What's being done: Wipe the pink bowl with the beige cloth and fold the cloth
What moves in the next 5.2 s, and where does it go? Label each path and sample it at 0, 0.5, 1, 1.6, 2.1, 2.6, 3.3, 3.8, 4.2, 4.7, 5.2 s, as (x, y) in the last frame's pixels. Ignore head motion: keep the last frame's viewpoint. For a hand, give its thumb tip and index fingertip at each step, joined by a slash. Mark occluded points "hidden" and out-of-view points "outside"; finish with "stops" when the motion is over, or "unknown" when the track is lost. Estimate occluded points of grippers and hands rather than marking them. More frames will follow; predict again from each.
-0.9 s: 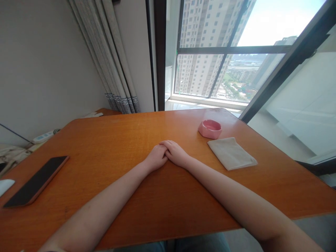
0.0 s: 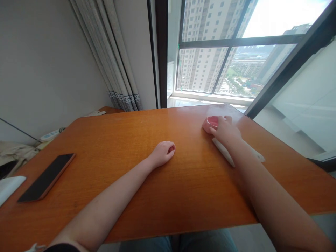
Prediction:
pink bowl: (212, 125) (213, 125) (174, 132) (130, 126) (107, 133) (113, 133) stops
beige cloth: (227, 154) (227, 154) (227, 154) (228, 152) (223, 149) (177, 159) (128, 159) (91, 165) (96, 164) stops
left hand: (174, 151)/(175, 152) (174, 152)/(175, 152) (174, 146)/(175, 139) (137, 131)/(137, 131) (115, 134)/(115, 134) unknown
right hand: (210, 128)/(215, 122) (210, 130)/(214, 128) (177, 144)/(178, 143) (220, 130)/(219, 130) (218, 138)/(217, 138) (185, 134)/(184, 132) (192, 133)/(188, 128) (187, 136)/(183, 133) (181, 141)/(176, 136) (175, 136)/(174, 139) (175, 137)/(174, 139)

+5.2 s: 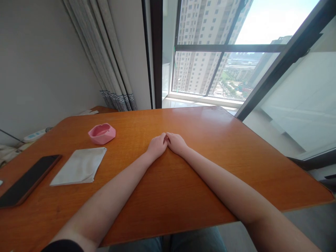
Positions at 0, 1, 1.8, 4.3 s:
pink bowl: (102, 134) (103, 132) (156, 138) (161, 137)
left hand: (167, 139)/(167, 141) (111, 137)/(106, 134) (157, 149)/(159, 143) (148, 136)/(148, 134)
right hand: (167, 138)/(166, 140) (168, 139)/(165, 139) (159, 148)/(157, 134) unknown

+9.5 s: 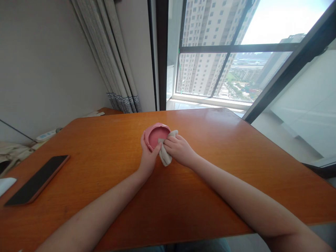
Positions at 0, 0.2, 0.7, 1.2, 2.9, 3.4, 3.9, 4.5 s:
beige cloth: (166, 150) (167, 150) (166, 151) (164, 151) (168, 144) (158, 153) (168, 153) (161, 152)
right hand: (165, 147)/(166, 149) (166, 148)/(167, 149) (165, 148)/(164, 148) (163, 149)/(162, 149) (168, 144)/(163, 140) (160, 152)/(154, 148) (168, 146)/(165, 147) (161, 148)/(160, 147)

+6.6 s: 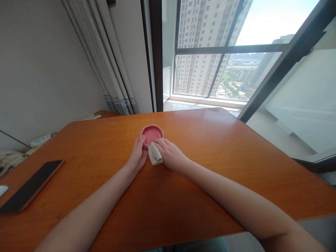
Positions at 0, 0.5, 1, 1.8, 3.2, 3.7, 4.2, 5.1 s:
pink bowl: (152, 137) (153, 138) (154, 141) (157, 139) (161, 144) (157, 140) (156, 138) (161, 145)
beige cloth: (155, 154) (164, 151) (182, 133) (174, 140) (174, 135) (174, 136) (172, 139) (173, 131)
left hand: (145, 137)/(146, 137) (148, 137)/(152, 134) (146, 137)/(148, 134) (146, 137)/(154, 133) unknown
right hand: (158, 152)/(153, 147) (165, 147)/(159, 145) (175, 132)/(172, 125) (166, 138)/(164, 132) (168, 135)/(165, 133) (165, 139)/(162, 137) (165, 137)/(163, 136) (168, 137)/(165, 133)

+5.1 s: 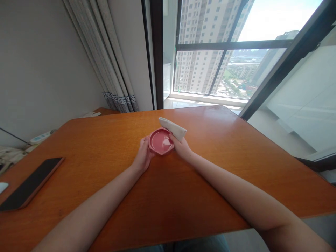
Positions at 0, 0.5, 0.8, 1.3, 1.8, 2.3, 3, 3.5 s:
pink bowl: (161, 142) (157, 139) (159, 145) (157, 137) (154, 138) (151, 139) (155, 140) (146, 140)
beige cloth: (174, 129) (173, 137) (173, 133) (174, 139) (171, 142) (170, 141) (174, 139) (164, 151)
right hand: (169, 134)/(166, 130) (164, 138)/(163, 135) (168, 133)/(164, 133) (168, 134)/(164, 133) (164, 136)/(161, 137) (164, 137)/(161, 138) (167, 135)/(165, 135) (160, 140)/(158, 142)

